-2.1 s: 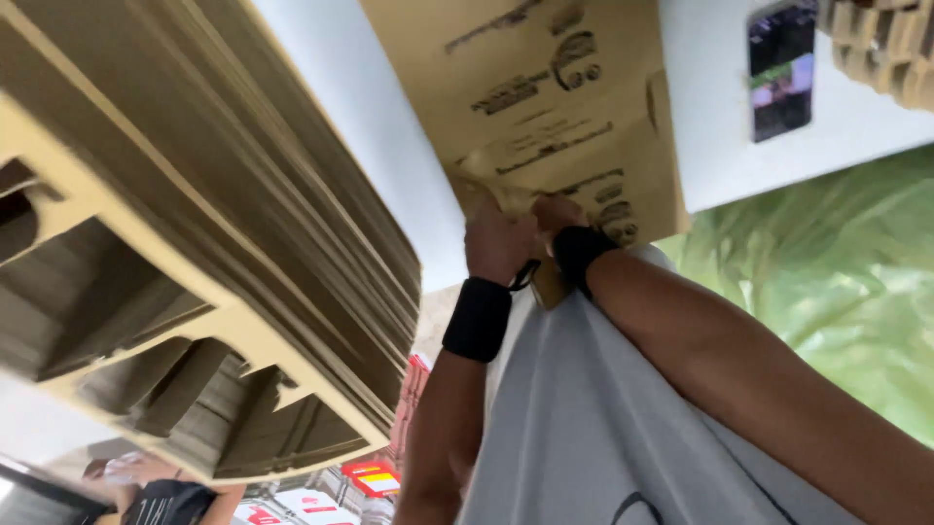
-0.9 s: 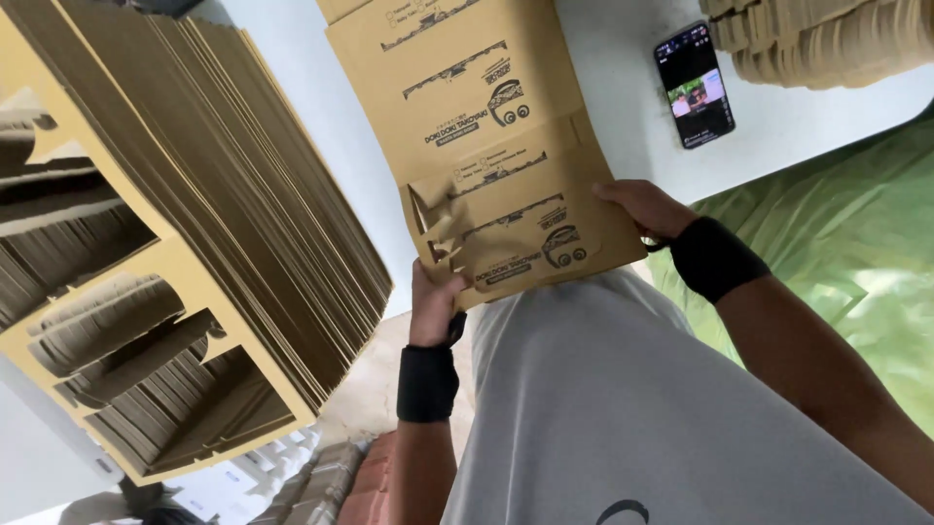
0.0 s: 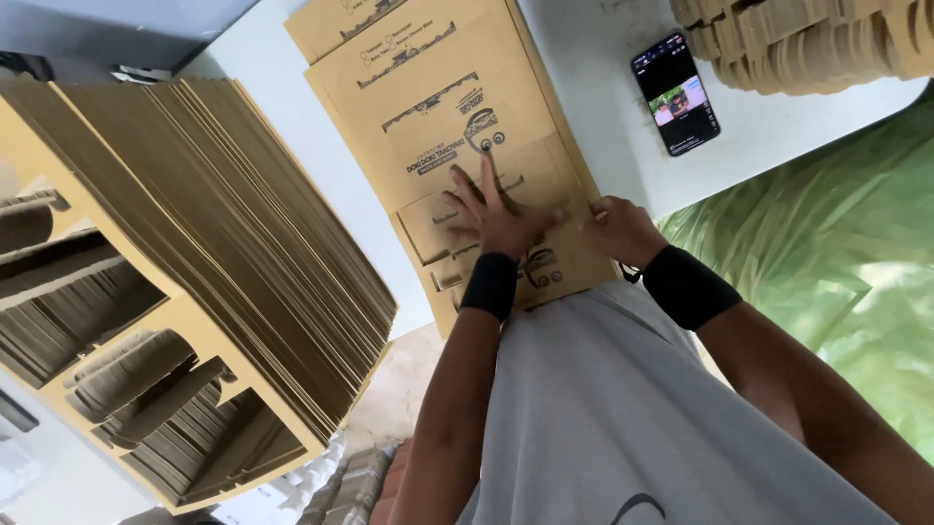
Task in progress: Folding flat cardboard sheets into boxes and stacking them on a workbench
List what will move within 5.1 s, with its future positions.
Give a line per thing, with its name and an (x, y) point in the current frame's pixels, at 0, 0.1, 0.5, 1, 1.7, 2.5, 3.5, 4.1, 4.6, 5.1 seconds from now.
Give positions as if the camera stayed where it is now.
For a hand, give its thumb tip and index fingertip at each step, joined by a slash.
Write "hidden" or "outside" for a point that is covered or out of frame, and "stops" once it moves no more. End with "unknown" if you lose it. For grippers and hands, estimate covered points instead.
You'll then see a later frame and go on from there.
left hand: (559, 216)/(481, 150) (564, 218)/(483, 157) (571, 219)/(489, 155) (561, 223)/(497, 158) (557, 251)/(511, 174) (550, 250)/(514, 173) (536, 241)/(510, 165) (543, 211)/(491, 154) stops
right hand: (580, 221)/(593, 214) (578, 219)/(591, 214) (576, 215)/(588, 217) (563, 227)/(577, 234) (574, 253)/(587, 248) (554, 240)/(557, 257) (553, 210)/(578, 212) (544, 208)/(561, 223) (544, 194)/(546, 222) (557, 199)/(550, 225)

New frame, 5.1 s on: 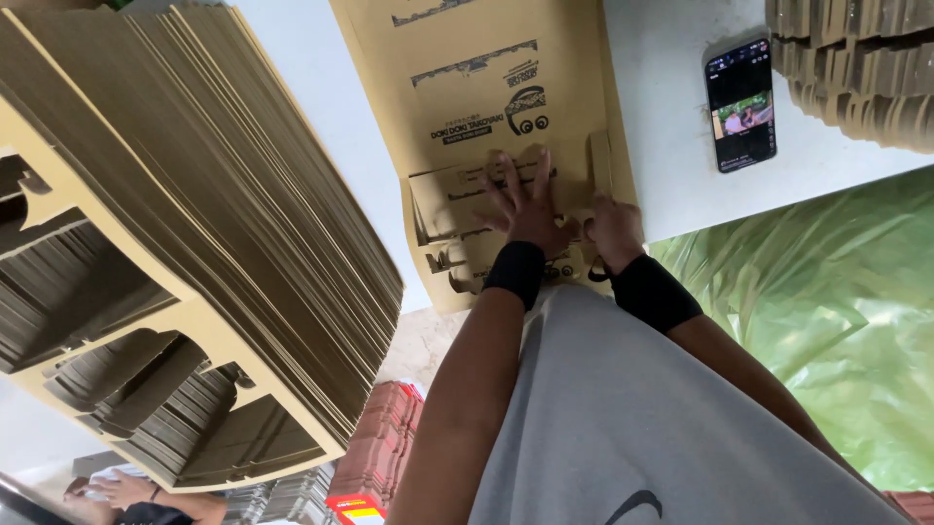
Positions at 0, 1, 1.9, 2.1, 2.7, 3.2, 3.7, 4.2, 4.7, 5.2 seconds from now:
bundle of printed die-cut cardboard sheets: (489, 131) (493, 128) (469, 113) (471, 112) (466, 114) (467, 114) (459, 115) (477, 113) (491, 120) (496, 148)
left hand: (577, 219)/(542, 149) (552, 229)/(535, 157) (567, 138)/(484, 92) (565, 134)/(479, 87) (521, 115)/(483, 83) (517, 146)/(409, 129) (493, 157)/(440, 149) (512, 179)/(435, 141) (535, 307)/(526, 277) (542, 298)/(534, 303)
right hand: (597, 202)/(585, 227) (587, 126)/(613, 141) (562, 120)/(584, 147) (564, 121)/(574, 151) (543, 119)/(563, 149) (553, 99)/(554, 125) (524, 119)/(538, 132) (586, 152)/(604, 142) (597, 252)/(598, 252) (584, 278)/(580, 272)

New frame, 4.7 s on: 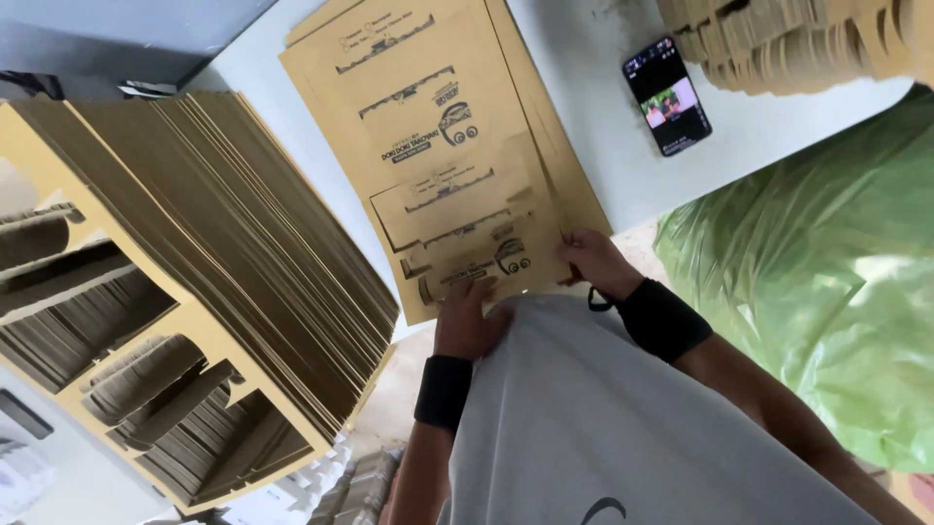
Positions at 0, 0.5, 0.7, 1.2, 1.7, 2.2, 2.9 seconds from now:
bundle of printed die-cut cardboard sheets: (438, 146) (438, 164) (438, 170) (430, 206) (406, 188) (447, 175) (456, 162)
bunch of printed cardboard box blanks: hidden (470, 239) (484, 228) (502, 225) (652, 329) outside outside
left hand: (507, 307)/(494, 280) (507, 294)/(502, 301) (519, 289)/(507, 302) (470, 252)/(466, 256) (482, 249)/(479, 236) (508, 277)/(512, 263) (531, 285)/(525, 279)
right hand: (554, 247)/(560, 249) (557, 280)/(558, 277) (534, 274)/(534, 268) (525, 253)/(539, 244) (678, 373)/(696, 358) outside outside

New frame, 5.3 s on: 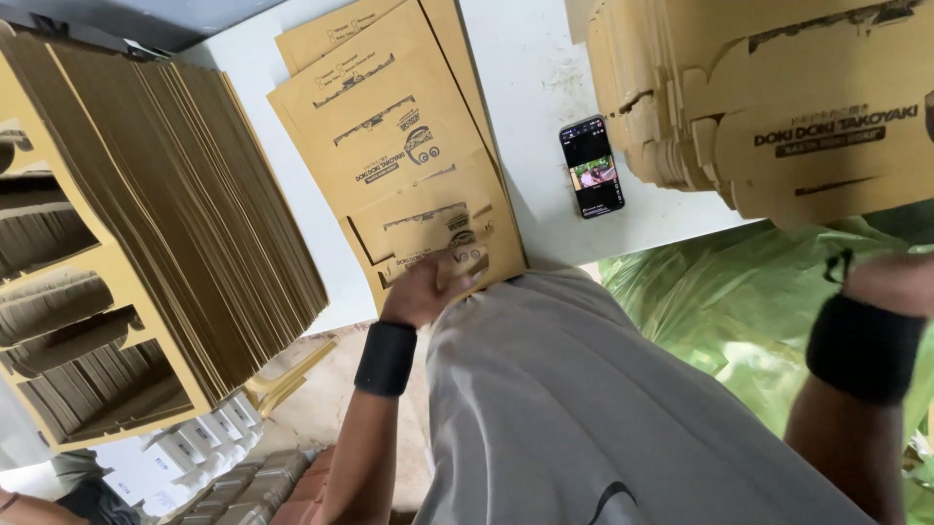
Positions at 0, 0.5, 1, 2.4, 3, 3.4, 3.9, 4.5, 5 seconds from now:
bundle of printed die-cut cardboard sheets: (397, 163) (392, 178) (372, 199) (473, 229) (406, 229) (398, 177) (420, 160) (416, 166) (403, 167)
left hand: (478, 277)/(460, 250) (460, 318)/(450, 296) (377, 240)/(378, 234) outside/(340, 499) outside/(134, 371) (238, 162)/(254, 153) (345, 213)/(341, 205) (377, 274)/(367, 272) (379, 277)/(368, 278)

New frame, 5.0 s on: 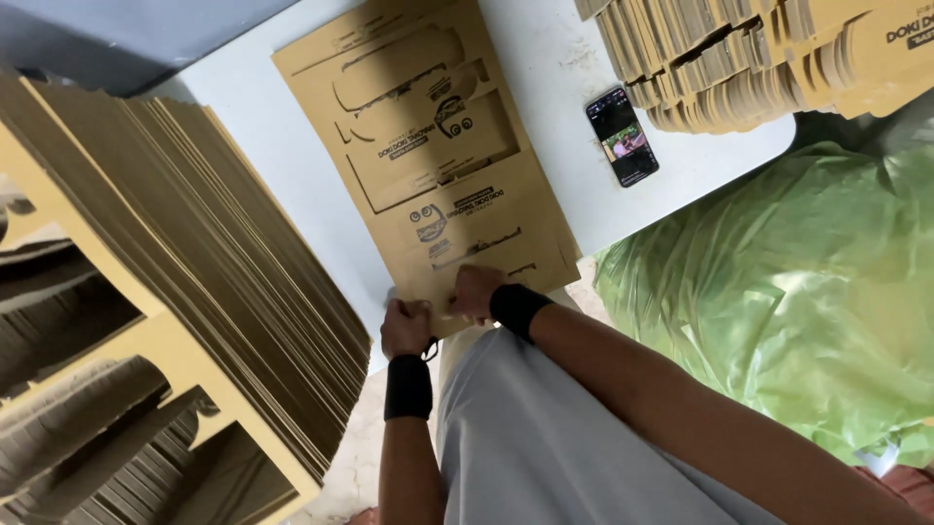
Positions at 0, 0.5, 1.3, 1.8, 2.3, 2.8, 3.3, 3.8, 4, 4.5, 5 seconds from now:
left hand: (428, 302)/(411, 308) (426, 311)/(413, 316) (431, 313)/(415, 314) (428, 314)/(412, 312) (436, 310)/(418, 309) (426, 315)/(428, 315) (438, 326)/(459, 320) (443, 323)/(460, 320) (435, 332)/(422, 336) (545, 272)/(539, 200) (539, 263)/(538, 190)
right hand: (446, 312)/(463, 311) (430, 315)/(450, 312) (444, 310)/(457, 312) (441, 310)/(451, 310) (463, 310)/(469, 306) (443, 311)/(462, 308) (492, 301)/(513, 284) (481, 304)/(508, 299) (483, 269)/(508, 275) (577, 251)/(561, 276) (572, 254)/(563, 292)

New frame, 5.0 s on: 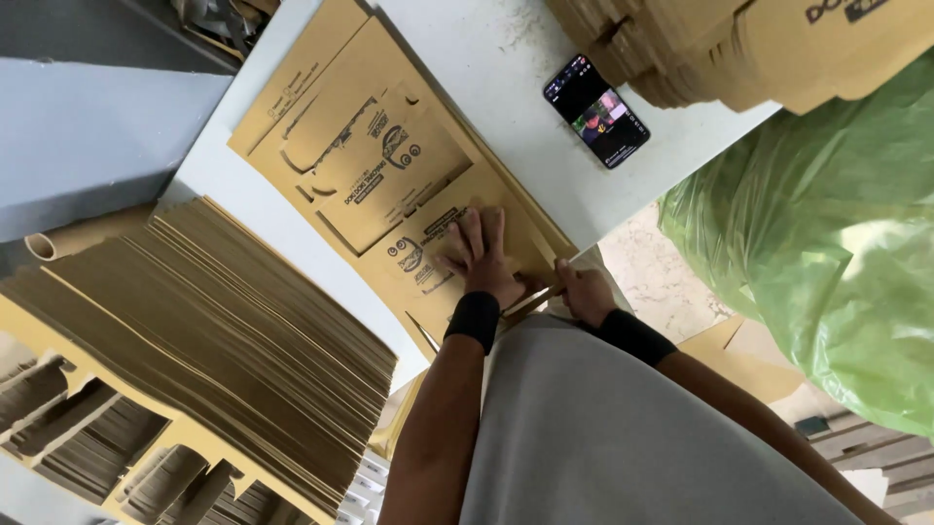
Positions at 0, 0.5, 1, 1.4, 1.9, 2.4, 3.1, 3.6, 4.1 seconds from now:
bundle of printed die-cut cardboard sheets: (413, 209) (410, 225) (414, 211) (421, 209) (421, 210) (406, 220) (428, 209) (405, 226) (428, 212)
left hand: (516, 283)/(499, 209) (536, 288)/(503, 219) (397, 285)/(375, 271) (386, 284)/(382, 283) (384, 285)/(382, 285) (371, 280)/(378, 280) (382, 296)/(384, 297) (397, 306)/(393, 309) (410, 310)/(399, 310)
right hand: (561, 257)/(560, 297) (544, 265)/(544, 299) (588, 261)/(581, 279) (527, 241)/(533, 235) (497, 225)/(495, 198) (395, 276)/(415, 293) (452, 273)/(463, 278) (385, 306)/(399, 312) (458, 289)/(459, 294)

